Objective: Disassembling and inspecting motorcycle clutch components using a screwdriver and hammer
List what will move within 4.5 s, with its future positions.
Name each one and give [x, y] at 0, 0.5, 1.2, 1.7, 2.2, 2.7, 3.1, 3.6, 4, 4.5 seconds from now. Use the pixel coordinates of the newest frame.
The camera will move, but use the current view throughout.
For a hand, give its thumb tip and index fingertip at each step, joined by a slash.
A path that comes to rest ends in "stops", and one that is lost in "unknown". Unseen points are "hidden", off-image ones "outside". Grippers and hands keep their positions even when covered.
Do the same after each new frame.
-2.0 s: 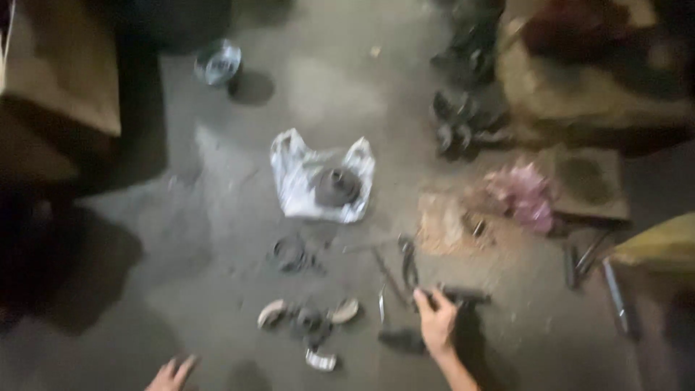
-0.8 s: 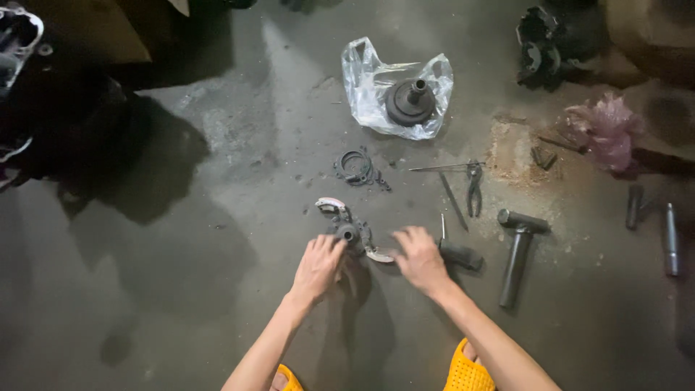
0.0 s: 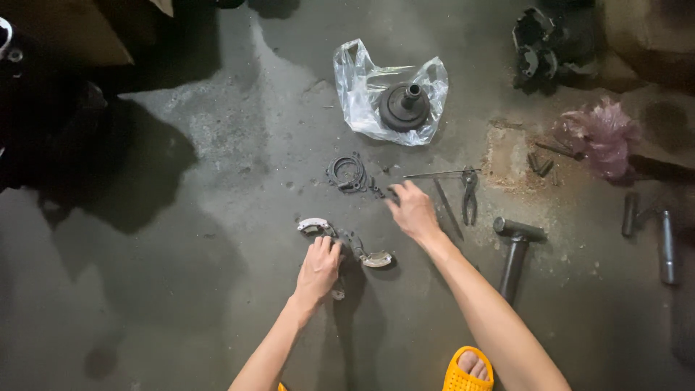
three-shoe centrifugal clutch assembly: [339, 248] [339, 246] [334, 249] [327, 244] [326, 243] [323, 242] [322, 246] [323, 241] [325, 242] [326, 249]
left hand: [342, 259]/[338, 246] [339, 255]/[338, 246] [334, 256]/[336, 246] [329, 256]/[334, 247] [327, 252]/[331, 243] [325, 253]/[330, 244] [326, 254]/[330, 243] [325, 251]/[330, 241] [326, 248]/[329, 243] [328, 257]/[315, 222]
right hand: [389, 203]/[392, 194] [354, 239]/[353, 229] [349, 240]/[347, 234] [403, 207]/[409, 188] [344, 237]/[342, 221] [340, 232]/[349, 222] [344, 232]/[343, 221] [342, 230]/[343, 214] [361, 229]/[355, 206] [386, 190]/[388, 185]

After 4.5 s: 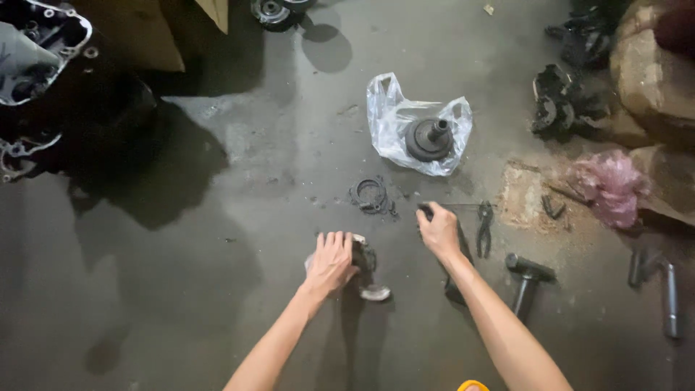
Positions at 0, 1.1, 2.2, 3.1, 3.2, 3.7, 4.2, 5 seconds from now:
left hand: [353, 271]/[346, 234] [355, 231]/[357, 229] [364, 236]/[362, 227] [363, 231]/[363, 232] [363, 235]/[361, 235] [355, 261]/[347, 225] [357, 262]/[350, 223] [357, 262]/[354, 229]
right hand: [420, 213]/[421, 208] [371, 236]/[372, 232] [368, 231]/[371, 234] [365, 237]/[366, 228] [363, 240]/[362, 232] [373, 244]/[375, 237] [401, 231]/[407, 223] [378, 244]/[377, 237]

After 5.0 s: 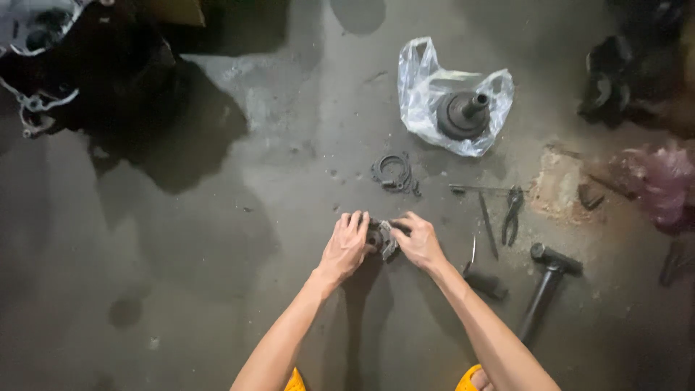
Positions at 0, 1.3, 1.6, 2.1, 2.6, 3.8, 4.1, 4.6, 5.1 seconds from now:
three-shoe centrifugal clutch assembly: [374, 239] [378, 259] [374, 254] [374, 249] [369, 250] [402, 267] [397, 262] [401, 266] [405, 282]
left hand: [369, 249]/[366, 215] [392, 242]/[388, 239] [370, 246]/[365, 228] [366, 277]/[358, 224] [367, 281]/[361, 228] [415, 303]/[397, 228] [409, 310]/[396, 228] [413, 310]/[402, 237] [408, 307]/[426, 255]
right hand: [392, 231]/[391, 223] [391, 248]/[390, 235] [395, 242]/[396, 235] [391, 247]/[395, 243] [410, 276]/[430, 248] [409, 245]/[396, 234] [397, 294]/[401, 228] [392, 294]/[399, 234] [428, 242]/[392, 252]

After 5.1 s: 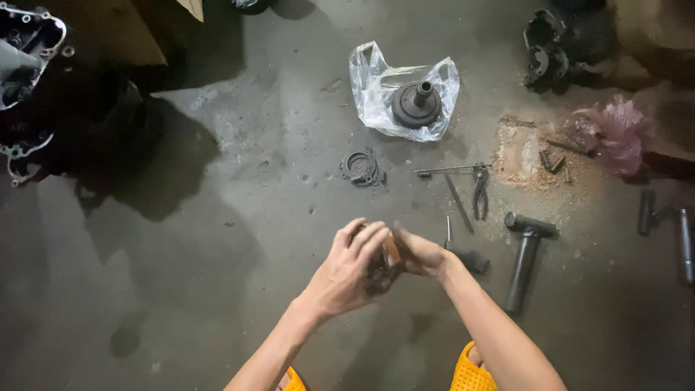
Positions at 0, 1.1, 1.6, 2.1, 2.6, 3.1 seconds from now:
three-shoe centrifugal clutch assembly: [380, 262] [383, 261] [376, 241] [354, 229] [359, 218] [358, 214]
small dark clutch spring: [424, 175] [424, 175] [424, 175] [424, 175] [434, 184] [441, 196]
left hand: [384, 283]/[387, 228] [373, 280]/[390, 229] [391, 279]/[370, 209] [362, 252]/[365, 208] [364, 237]/[359, 211] [355, 241]/[373, 216]
right hand: [399, 223]/[369, 239] [389, 232]/[370, 235] [380, 267]/[376, 212] [409, 233]/[415, 219] [432, 188]/[436, 184] [433, 197]/[433, 199]

